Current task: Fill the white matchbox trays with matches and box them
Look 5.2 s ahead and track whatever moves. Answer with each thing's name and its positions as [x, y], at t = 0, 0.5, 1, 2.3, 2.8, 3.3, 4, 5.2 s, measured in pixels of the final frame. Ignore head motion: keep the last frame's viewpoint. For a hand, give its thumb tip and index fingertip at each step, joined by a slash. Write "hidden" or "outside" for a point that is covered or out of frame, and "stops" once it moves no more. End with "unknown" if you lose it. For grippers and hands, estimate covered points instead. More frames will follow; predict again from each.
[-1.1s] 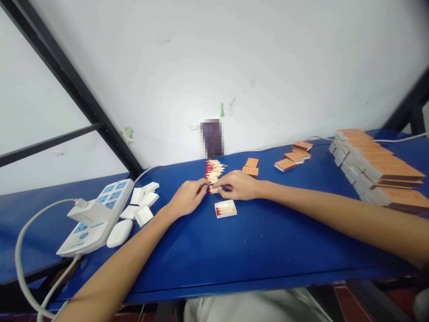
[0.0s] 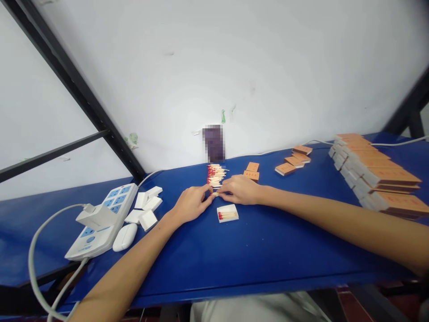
small bunch of red-tipped matches: [216, 194] [215, 193] [216, 191] [218, 192] [222, 199] [226, 206] hidden hidden
left hand: [215, 196]/[212, 196] [212, 195]/[210, 196] [216, 195]/[211, 194] [217, 195]/[214, 193] [221, 202]/[216, 205] [225, 210]/[220, 212] [218, 204]/[220, 205] [209, 194]/[205, 200]
right hand: [221, 195]/[222, 197] [219, 194]/[221, 195] [219, 193]/[221, 191] [221, 195]/[223, 193] [227, 202]/[231, 202] [233, 209]/[236, 211] [233, 205]/[231, 207] [230, 194]/[230, 195]

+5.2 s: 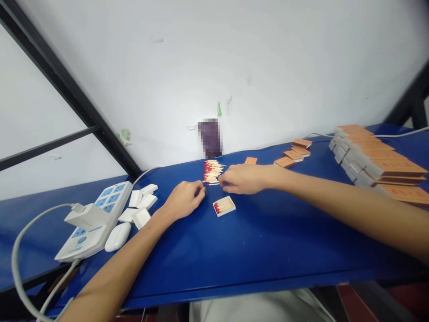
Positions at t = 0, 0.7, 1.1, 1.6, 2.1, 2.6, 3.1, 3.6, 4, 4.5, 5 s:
left hand: [205, 190]/[201, 197] [206, 192]/[211, 184] [205, 191]/[211, 182] [206, 191]/[211, 183] [206, 191]/[210, 184] [204, 192]/[209, 182] [204, 190]/[204, 181] stops
right hand: [226, 190]/[226, 192] [218, 185]/[214, 185] [217, 185]/[212, 185] [217, 185]/[212, 185] [217, 186]/[217, 187] [219, 186]/[217, 189] [217, 186]/[213, 186] stops

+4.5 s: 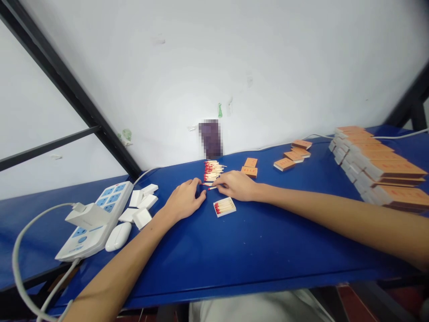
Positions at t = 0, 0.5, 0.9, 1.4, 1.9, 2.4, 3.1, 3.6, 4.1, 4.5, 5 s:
small bunch of red-tipped matches: [210, 184] [212, 185] [211, 185] [212, 186] [213, 187] [213, 188] [214, 189] [215, 189] [215, 188] [216, 188] [223, 204]
left hand: [206, 191]/[203, 187] [206, 191]/[205, 184] [206, 191]/[206, 187] [206, 192]/[207, 189] [207, 193]/[208, 190] [209, 192]/[209, 191] [211, 190]/[208, 193] [212, 191]/[208, 193] [212, 191]/[209, 192] [214, 193]/[211, 195] [224, 208]/[217, 212]
right hand: [219, 187]/[212, 187] [219, 187]/[212, 187] [220, 187]/[218, 187] [219, 186]/[216, 185] [219, 186]/[216, 188] [219, 186]/[218, 190] [221, 188]/[224, 193] [218, 190]/[219, 190] [217, 189]/[220, 189] [220, 189]/[222, 190] [231, 205]/[235, 208]

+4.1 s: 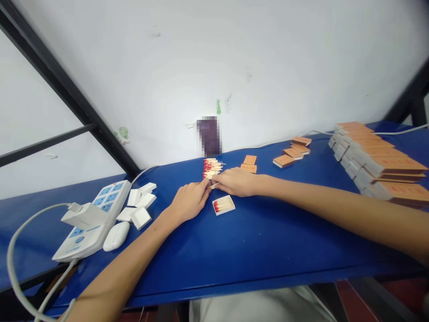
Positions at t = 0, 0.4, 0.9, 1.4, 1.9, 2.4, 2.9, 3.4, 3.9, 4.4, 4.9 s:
white matchbox tray: [224, 205] [224, 205] [225, 207] [225, 207] [225, 206] [224, 206] [223, 204] [220, 197] stops
orange matchbox sleeve: [249, 168] hidden hidden hidden hidden hidden [247, 169] [245, 174] [237, 189] stops
small bunch of red-tipped matches: [214, 186] [215, 186] [222, 202] [223, 204] hidden hidden hidden hidden hidden hidden hidden
left hand: [211, 189]/[208, 190] [213, 191]/[210, 193] [223, 206]/[216, 210] [218, 203]/[214, 204] [221, 203]/[214, 203] [221, 202]/[213, 206] [224, 214]/[219, 202] [221, 205]/[213, 199] [222, 204]/[214, 199] [224, 208]/[218, 201] [222, 207]/[220, 200]
right hand: [216, 187]/[219, 186] [219, 187]/[220, 188] [230, 203]/[234, 206] [230, 202]/[233, 206] [229, 203]/[228, 203] [227, 201]/[228, 200] [250, 173]/[250, 168] [249, 180]/[242, 175] [237, 200]/[236, 193] [237, 203]/[237, 192] [239, 205]/[236, 193]

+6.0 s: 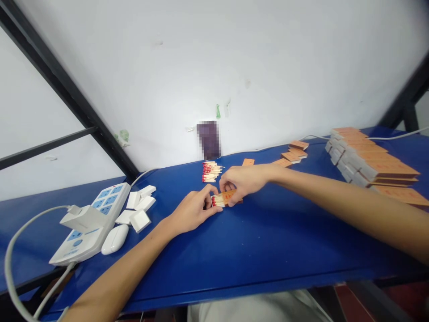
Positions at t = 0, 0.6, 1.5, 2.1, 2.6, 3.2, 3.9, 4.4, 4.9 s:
orange matchbox sleeve: [231, 197] [222, 200] [223, 198] [228, 204] [252, 192] [240, 178] [241, 175] [239, 174] [418, 190]
left hand: [223, 209]/[220, 199] [217, 212]/[225, 202] [205, 189]/[196, 197] [182, 175]/[168, 185] [169, 171]/[157, 185] [161, 187]/[156, 194] unknown
right hand: [231, 209]/[230, 200] [224, 209]/[221, 208] [223, 207]/[217, 202] [231, 212]/[224, 208] [254, 196]/[242, 190] [244, 182]/[231, 177] [251, 166]/[239, 164] [242, 179]/[237, 172] [422, 206]/[398, 181]

